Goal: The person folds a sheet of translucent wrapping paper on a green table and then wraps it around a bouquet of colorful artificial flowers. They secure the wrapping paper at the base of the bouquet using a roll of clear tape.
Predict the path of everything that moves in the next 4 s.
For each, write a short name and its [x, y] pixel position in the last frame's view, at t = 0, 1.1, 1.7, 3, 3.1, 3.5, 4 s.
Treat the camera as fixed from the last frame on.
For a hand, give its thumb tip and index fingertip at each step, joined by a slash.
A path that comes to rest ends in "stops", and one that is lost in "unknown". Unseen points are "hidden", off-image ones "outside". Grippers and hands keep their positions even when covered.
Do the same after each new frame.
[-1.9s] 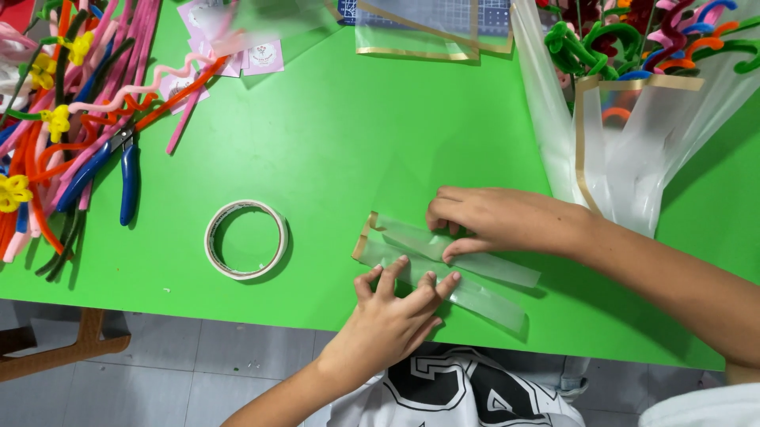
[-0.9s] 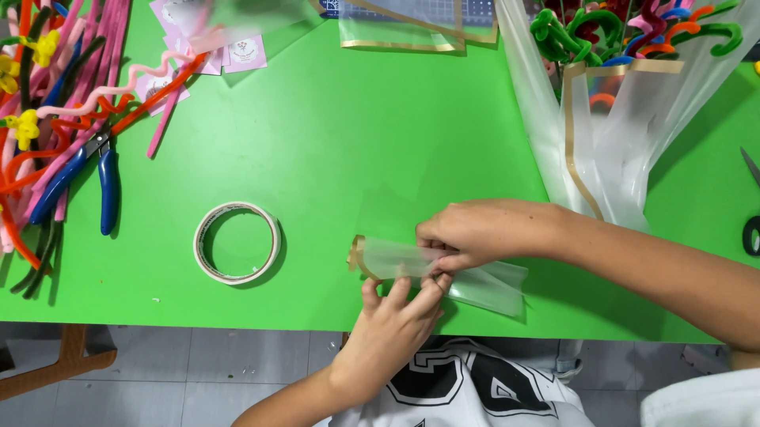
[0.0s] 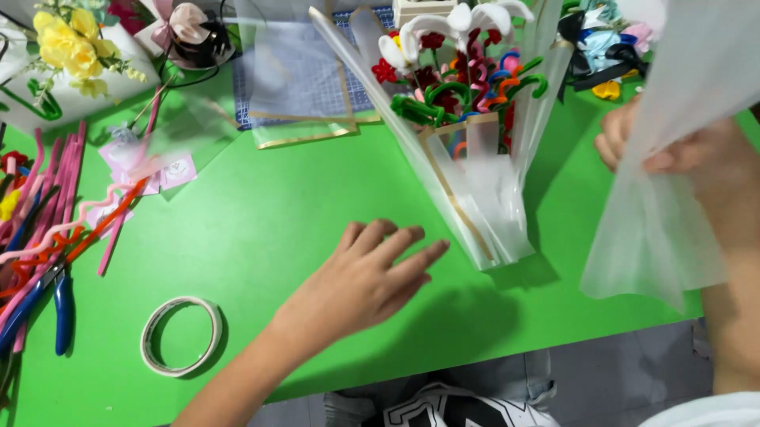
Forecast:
translucent gold-edged wrapping sheet: [671, 148] [495, 193] stops
left hand: [426, 283]/[446, 246] [463, 240]/[487, 196] [487, 230]/[492, 190] [481, 231]/[493, 193] [481, 231]/[493, 193] [484, 226]/[493, 192] [494, 241]/[505, 201]
right hand: [632, 166]/[637, 156] [506, 206]/[519, 184] [503, 204]/[545, 165] [512, 201]/[500, 177] [514, 205]/[503, 173] [514, 209]/[511, 180] [512, 209]/[507, 187]

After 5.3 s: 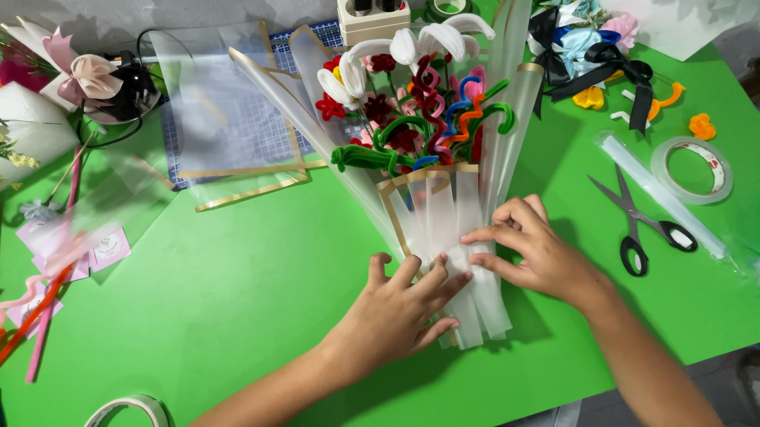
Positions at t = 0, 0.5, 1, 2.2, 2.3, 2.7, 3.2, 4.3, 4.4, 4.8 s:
left hand: [458, 325]/[467, 271] [452, 321]/[466, 269] [450, 319]/[464, 268] [443, 322]/[471, 275] stops
right hand: [478, 266]/[465, 242] [478, 263]/[466, 242] [486, 272]/[471, 240] outside outside outside outside outside outside [756, 349]/outside

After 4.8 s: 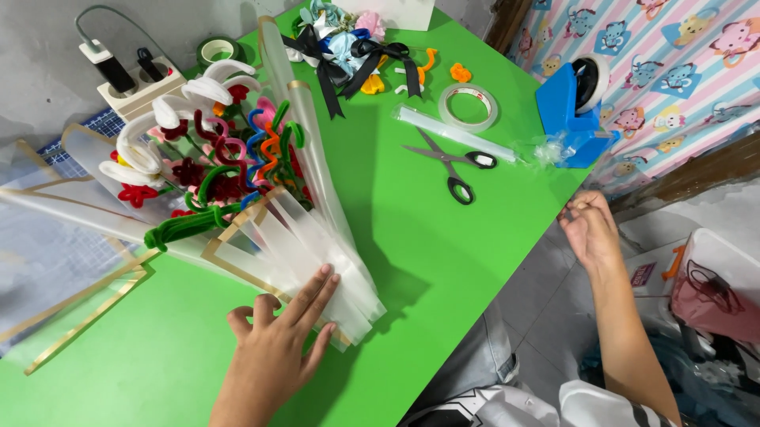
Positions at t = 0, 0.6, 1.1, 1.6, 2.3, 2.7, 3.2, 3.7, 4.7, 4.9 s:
strip of clear tape: [587, 190] [608, 181] [626, 178] [600, 187] [601, 199] [581, 193] stops
right hand: [574, 210]/[581, 208] [601, 217]/[609, 210] [636, 205]/[647, 200] [587, 218]/[598, 212] [603, 221]/[615, 214] [573, 215]/[583, 209] [571, 214]/[579, 209] [571, 209]/[574, 208] stops

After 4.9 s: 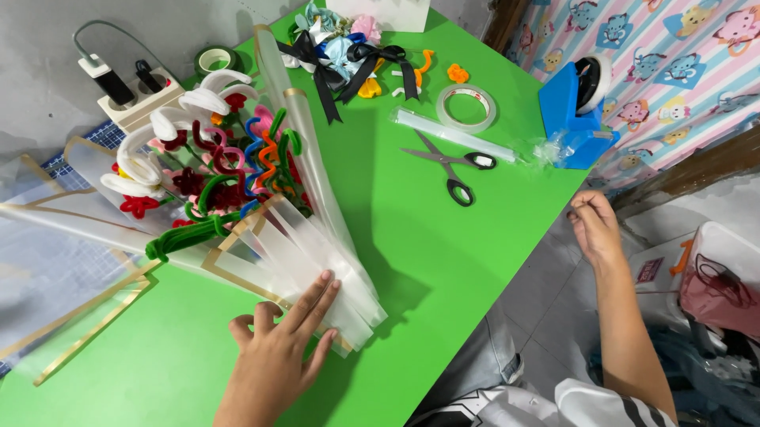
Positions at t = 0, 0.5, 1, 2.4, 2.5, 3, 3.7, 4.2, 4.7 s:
strip of clear tape: [581, 196] [578, 197] hidden [451, 210] [406, 224] [371, 229] [379, 237] [366, 248] hidden
right hand: [576, 204]/[576, 204] [571, 205]/[572, 204] [565, 220]/[567, 218] [431, 246]/[440, 238] [393, 258]/[403, 248] [366, 254]/[368, 244] [363, 251]/[358, 235] [361, 257]/[351, 245] [317, 266]/[311, 267]

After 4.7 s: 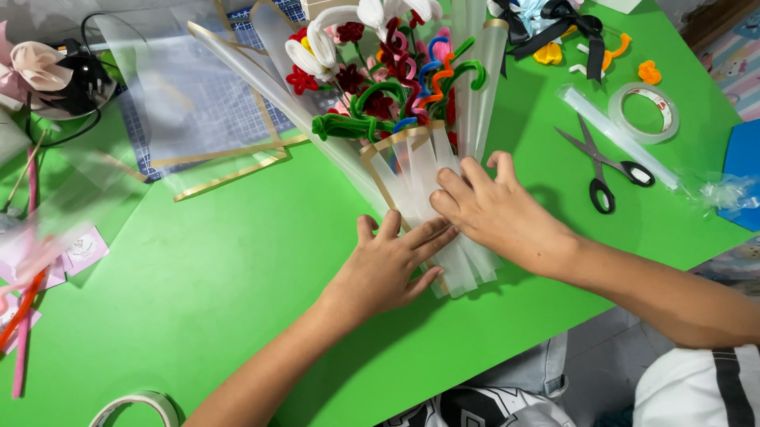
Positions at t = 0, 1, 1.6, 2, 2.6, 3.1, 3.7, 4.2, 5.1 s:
left hand: [439, 267]/[456, 225] [442, 271]/[446, 239] [441, 269]/[446, 229] [441, 268]/[441, 229] [441, 266]/[439, 229] [439, 269]/[444, 237] [438, 269]/[446, 239] [440, 268]/[454, 228] [440, 270]/[456, 229]
right hand: [454, 204]/[454, 203] [426, 204]/[404, 194] [484, 224]/[439, 243] [472, 218]/[450, 235] [465, 198]/[426, 218] [438, 203]/[413, 219] [439, 207]/[398, 226] [507, 232]/[450, 220] [529, 222]/[458, 220]

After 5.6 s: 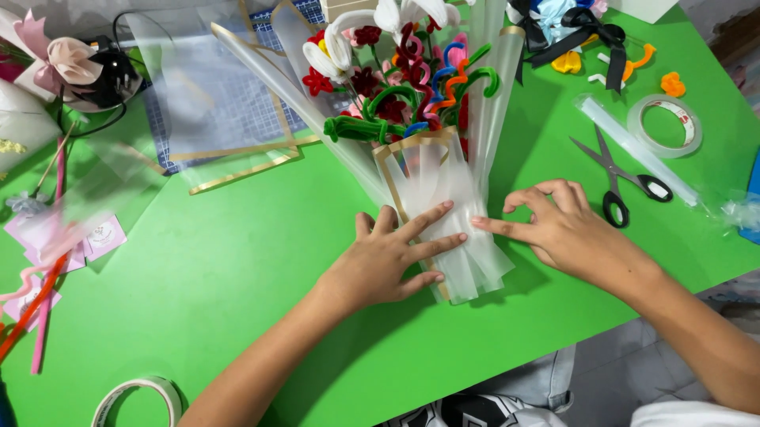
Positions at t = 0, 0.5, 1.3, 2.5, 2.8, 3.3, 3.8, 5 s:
left hand: [442, 277]/[463, 237] [442, 275]/[468, 230] [430, 249]/[430, 202] [424, 215]/[437, 177] [420, 214]/[435, 171] [420, 216]/[428, 170] [420, 216]/[423, 160] [435, 209]/[434, 189]
right hand: [546, 229]/[478, 221] [535, 232]/[495, 215] [504, 214]/[472, 199] [490, 191]/[451, 177] [487, 190]/[448, 173] [498, 190]/[459, 184] [489, 176]/[449, 160] [475, 183]/[468, 171]

